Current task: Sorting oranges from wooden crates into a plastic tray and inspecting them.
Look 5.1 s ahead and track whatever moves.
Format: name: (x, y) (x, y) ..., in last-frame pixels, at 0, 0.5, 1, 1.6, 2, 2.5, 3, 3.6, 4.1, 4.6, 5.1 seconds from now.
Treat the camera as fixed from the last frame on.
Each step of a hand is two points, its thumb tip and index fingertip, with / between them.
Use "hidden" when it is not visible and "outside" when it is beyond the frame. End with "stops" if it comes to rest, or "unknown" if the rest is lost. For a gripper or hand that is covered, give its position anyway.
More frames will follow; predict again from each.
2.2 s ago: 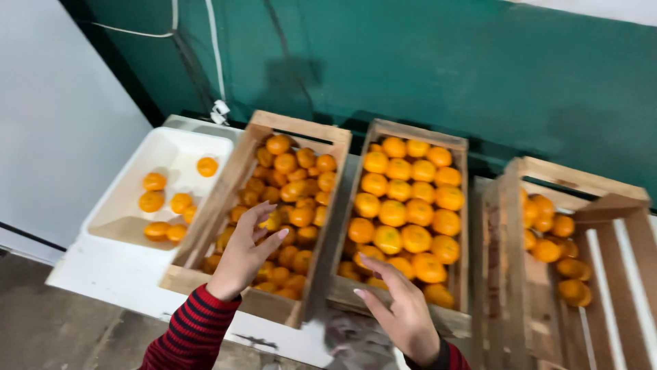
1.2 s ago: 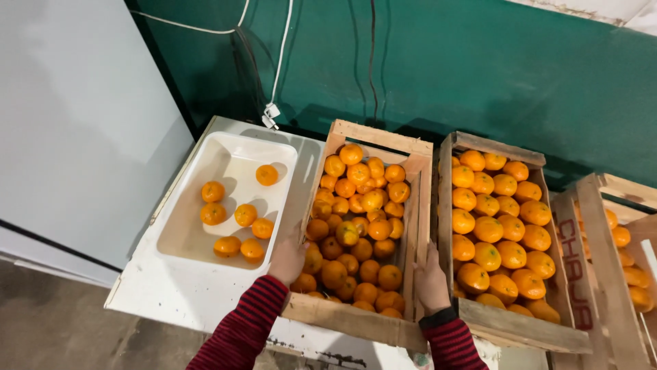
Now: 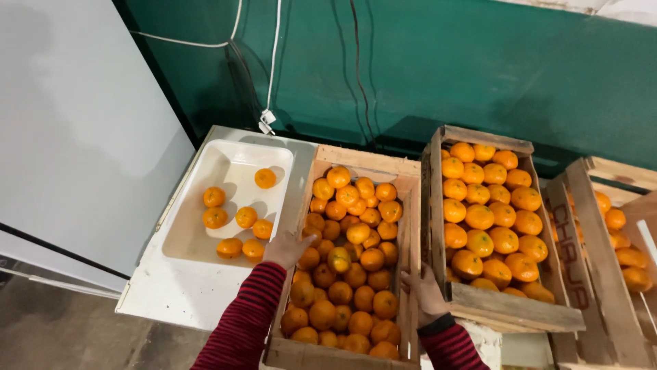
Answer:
wooden crate of loose oranges: (347, 262) (334, 293) outside outside outside outside outside outside outside outside outside
left hand: (312, 238)/(288, 240) (285, 278)/(275, 283) outside outside outside outside outside outside outside/(652, 305) (608, 269)/(593, 273) (617, 271)/(589, 275)
right hand: (405, 271)/(411, 262) (396, 310)/(408, 296) outside/(395, 355) outside outside outside outside outside outside outside outside

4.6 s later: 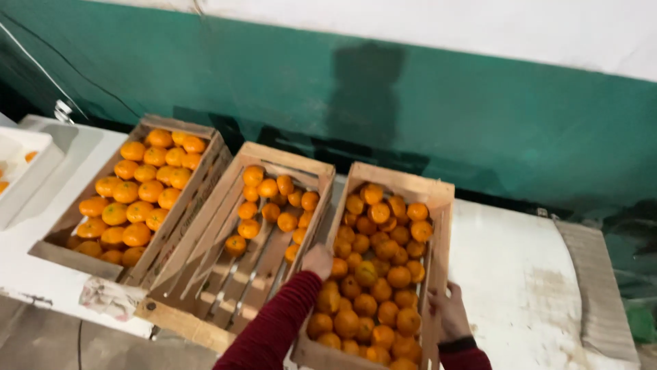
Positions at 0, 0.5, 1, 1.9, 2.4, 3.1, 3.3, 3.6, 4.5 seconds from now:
pair of oranges: (242, 236) (242, 236) (242, 236) (242, 236) (242, 236) (242, 236) (242, 236) (242, 236) (258, 240)
left hand: (332, 251)/(323, 256) (337, 253)/(324, 258) (310, 261)/(293, 240) (320, 253)/(319, 241) (324, 282)/(311, 251) (315, 292)/(304, 256) (310, 285)/(297, 255) (274, 284)/(272, 266) (234, 259)/(232, 243)
right hand: (433, 299)/(441, 287) (434, 293)/(444, 281) (430, 286)/(441, 268) (429, 289)/(442, 272) (429, 290)/(438, 267) (421, 296)/(438, 275) (425, 292)/(443, 273) (422, 285)/(449, 261) (261, 262)/(257, 243)

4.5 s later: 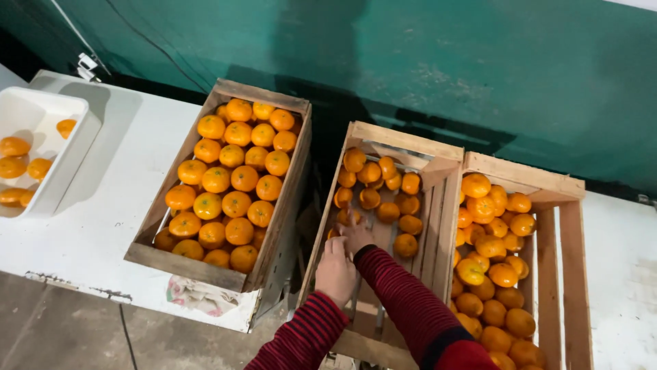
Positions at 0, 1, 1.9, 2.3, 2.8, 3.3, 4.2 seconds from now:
pair of oranges: (344, 223) (496, 249) hidden hidden hidden hidden hidden
squashed orange: (410, 224) (410, 224) hidden hidden (397, 212) (316, 277) outside
left hand: (348, 256)/(344, 238) (360, 315)/(361, 295) (363, 269)/(361, 254) (364, 268)/(361, 250) (355, 253)/(354, 235) (238, 288)/(285, 278) outside
right hand: (347, 247)/(338, 225) (489, 261)/(503, 236) (408, 204)/(413, 201) (410, 205)/(416, 201) (393, 229)/(414, 206) (314, 304)/(317, 267) outside

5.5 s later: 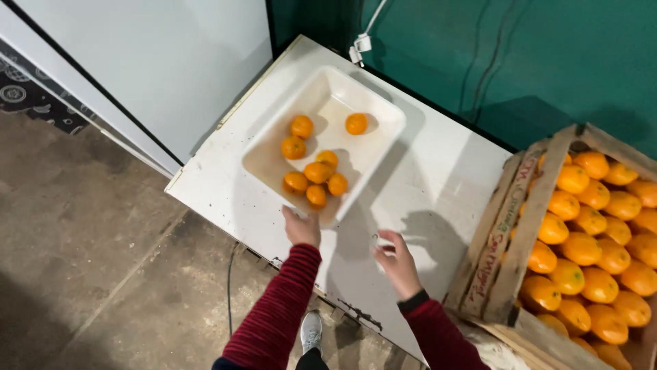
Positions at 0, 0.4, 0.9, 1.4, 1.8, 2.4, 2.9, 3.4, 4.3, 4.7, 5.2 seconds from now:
white plastic tray: (324, 146) (374, 199) (372, 213) (379, 221) (483, 216) (574, 207) (570, 217) (615, 226) stops
white and pink cloth: (488, 347) (483, 344) (448, 319) (451, 327) outside outside outside outside outside outside outside
left hand: (313, 211)/(289, 206) (366, 269)/(354, 265) (345, 274)/(348, 272) (358, 320)/(359, 307) (481, 340)/(480, 325) (578, 295)/(574, 292) (567, 301)/(560, 298) (633, 325)/(618, 329) outside outside outside
right hand: (374, 251)/(380, 234) (439, 338)/(438, 321) (441, 339)/(454, 332) (454, 343)/(469, 306) outside/(615, 343) outside outside outside outside outside outside

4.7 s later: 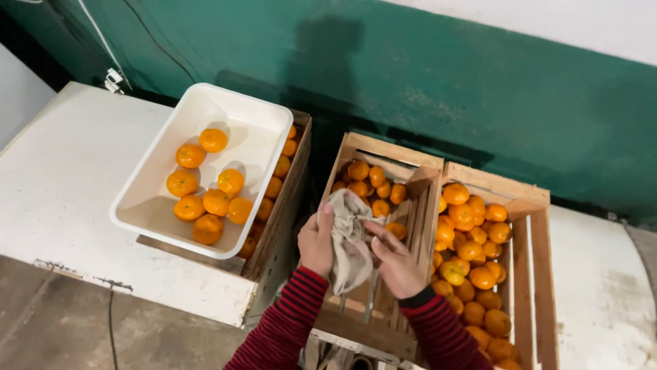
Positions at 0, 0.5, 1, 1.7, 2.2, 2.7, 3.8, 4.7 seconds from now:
white and pink cloth: (349, 238) (410, 257) (527, 284) (567, 308) stops
orange: hidden hidden hidden (386, 173) (359, 182) (355, 200) (328, 265) hidden
left hand: (327, 211)/(338, 224) (408, 238)/(412, 238) (430, 246)/(426, 233) (341, 219)/(338, 211) (335, 214)/(334, 205) (340, 211)/(346, 201) (322, 229)/(319, 217) (316, 230)/(314, 215)
right hand: (378, 239)/(365, 223) (404, 260)/(390, 252) (543, 288)/(539, 275) (459, 229)/(467, 215) (356, 198)/(349, 183) (364, 216)/(364, 187) (323, 279)/(333, 254) (298, 297)/(292, 290)

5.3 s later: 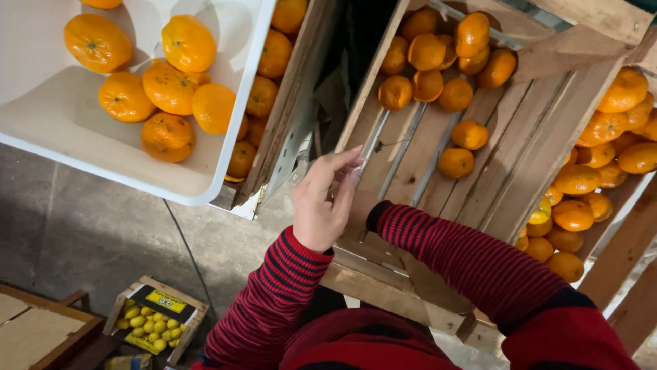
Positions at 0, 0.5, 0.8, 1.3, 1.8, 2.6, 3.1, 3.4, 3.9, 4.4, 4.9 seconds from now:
orange: (456, 162) (456, 162) (437, 153) (403, 136) (415, 148) hidden hidden hidden hidden hidden hidden
orange: (470, 135) (470, 135) (470, 135) (470, 135) (470, 135) (470, 135) (470, 135) (470, 135) (450, 144) (464, 235) outside
left hand: (355, 172)/(356, 148) (369, 183)/(369, 159) (368, 193)/(364, 172) (401, 270)/(385, 187) (408, 280)/(396, 203) (402, 181)/(397, 142) (396, 178)/(398, 146) (390, 181)/(394, 153) (385, 182)/(385, 153) (409, 181)/(428, 155) (474, 328)/(472, 239)
right hand: (324, 212)/(316, 198) (402, 168)/(403, 153) (428, 154)/(430, 148) (478, 183)/(428, 169) (428, 298)/(430, 205) (357, 239)/(364, 234) (367, 226)/(367, 224) (380, 197)/(381, 194) (460, 136)/(468, 126) (432, 235)/(467, 162) (481, 319)/(541, 291)

